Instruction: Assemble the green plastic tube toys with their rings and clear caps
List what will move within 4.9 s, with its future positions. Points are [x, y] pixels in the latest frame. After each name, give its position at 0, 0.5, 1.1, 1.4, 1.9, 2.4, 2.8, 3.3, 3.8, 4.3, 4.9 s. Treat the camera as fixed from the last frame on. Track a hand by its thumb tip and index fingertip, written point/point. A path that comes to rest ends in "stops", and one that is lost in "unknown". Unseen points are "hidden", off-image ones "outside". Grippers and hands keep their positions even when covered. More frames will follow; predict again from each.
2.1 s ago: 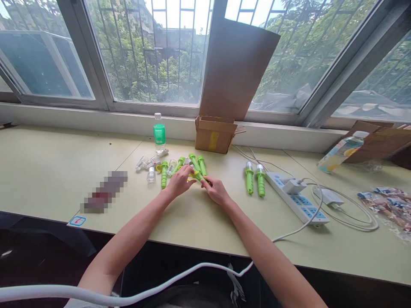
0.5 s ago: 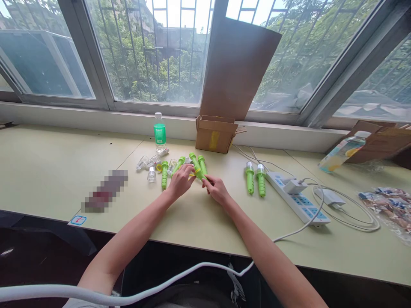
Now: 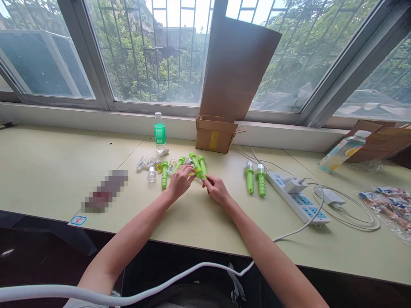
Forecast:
green ribbed plastic tube: [203, 178] [203, 178] [203, 178] [204, 178] [204, 178] [205, 180] [206, 174] [209, 172] stops
yellow plastic ring: [195, 173] [195, 173] [196, 173] [195, 173] [195, 174] [198, 172] [202, 168] [206, 166] stops
left hand: [194, 176]/[195, 173] [194, 176]/[195, 173] [195, 176]/[196, 174] [196, 177]/[196, 173] [196, 177]/[196, 174] [196, 177]/[197, 173] [194, 175]/[195, 175] [193, 176]/[194, 164] [189, 176]/[191, 166] [187, 177]/[189, 177] [186, 175]/[190, 175]
right hand: [203, 180]/[202, 185] [203, 180]/[202, 186] [201, 183]/[202, 181] [203, 180]/[202, 184] [201, 184]/[202, 179] [205, 178]/[202, 183] [203, 179]/[202, 178] [207, 175]/[206, 175] stops

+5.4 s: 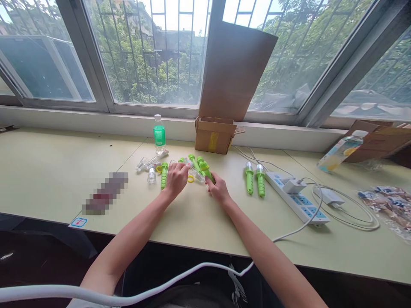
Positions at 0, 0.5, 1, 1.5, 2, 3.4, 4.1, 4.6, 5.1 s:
green ribbed plastic tube: [207, 172] [205, 176] [205, 178] [204, 180] [204, 180] [206, 173] stops
yellow plastic ring: [204, 167] [200, 171] [200, 174] [197, 176] [197, 176] hidden hidden hidden hidden
white and clear plastic insert: [187, 165] [189, 165] [191, 170] [192, 174] [193, 174] [196, 162] stops
left hand: [187, 171]/[190, 169] [186, 167]/[184, 166] [185, 167]/[186, 169] [189, 170]/[189, 173] [190, 170]/[189, 167] [195, 184]/[199, 171] stops

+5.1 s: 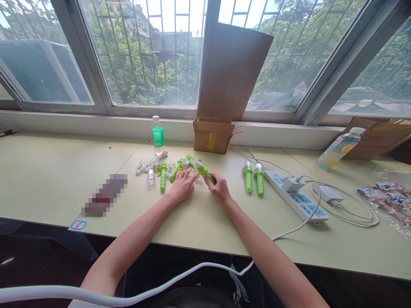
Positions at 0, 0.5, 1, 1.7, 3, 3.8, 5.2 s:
green ribbed plastic tube: [205, 173] [206, 173] [205, 173] [205, 173] [201, 182] stops
white and clear plastic insert: [195, 163] [195, 162] [195, 163] [196, 164] [191, 176] stops
clear plastic cap: [198, 178] [198, 178] [198, 178] [192, 174] [182, 172] stops
left hand: [192, 185]/[198, 174] [192, 185]/[198, 176] [193, 184]/[198, 179] [191, 180]/[197, 175] [188, 170]/[187, 171] stops
right hand: [205, 179]/[205, 177] [205, 178]/[204, 178] [205, 179]/[204, 178] [205, 179]/[204, 179] [201, 188]/[202, 182] [202, 186]/[201, 181] [203, 184]/[203, 183]

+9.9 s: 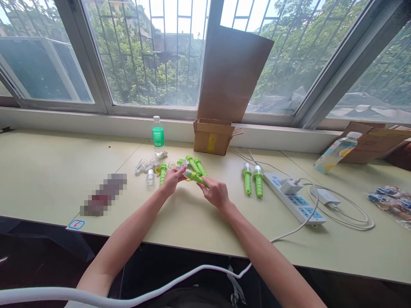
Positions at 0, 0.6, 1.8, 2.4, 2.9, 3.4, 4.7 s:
right hand: [199, 184]/[201, 180] [200, 181]/[198, 189] [200, 182]/[200, 189] [203, 182]/[203, 176] [199, 183]/[200, 177] [195, 184]/[195, 188] [195, 184]/[193, 185]

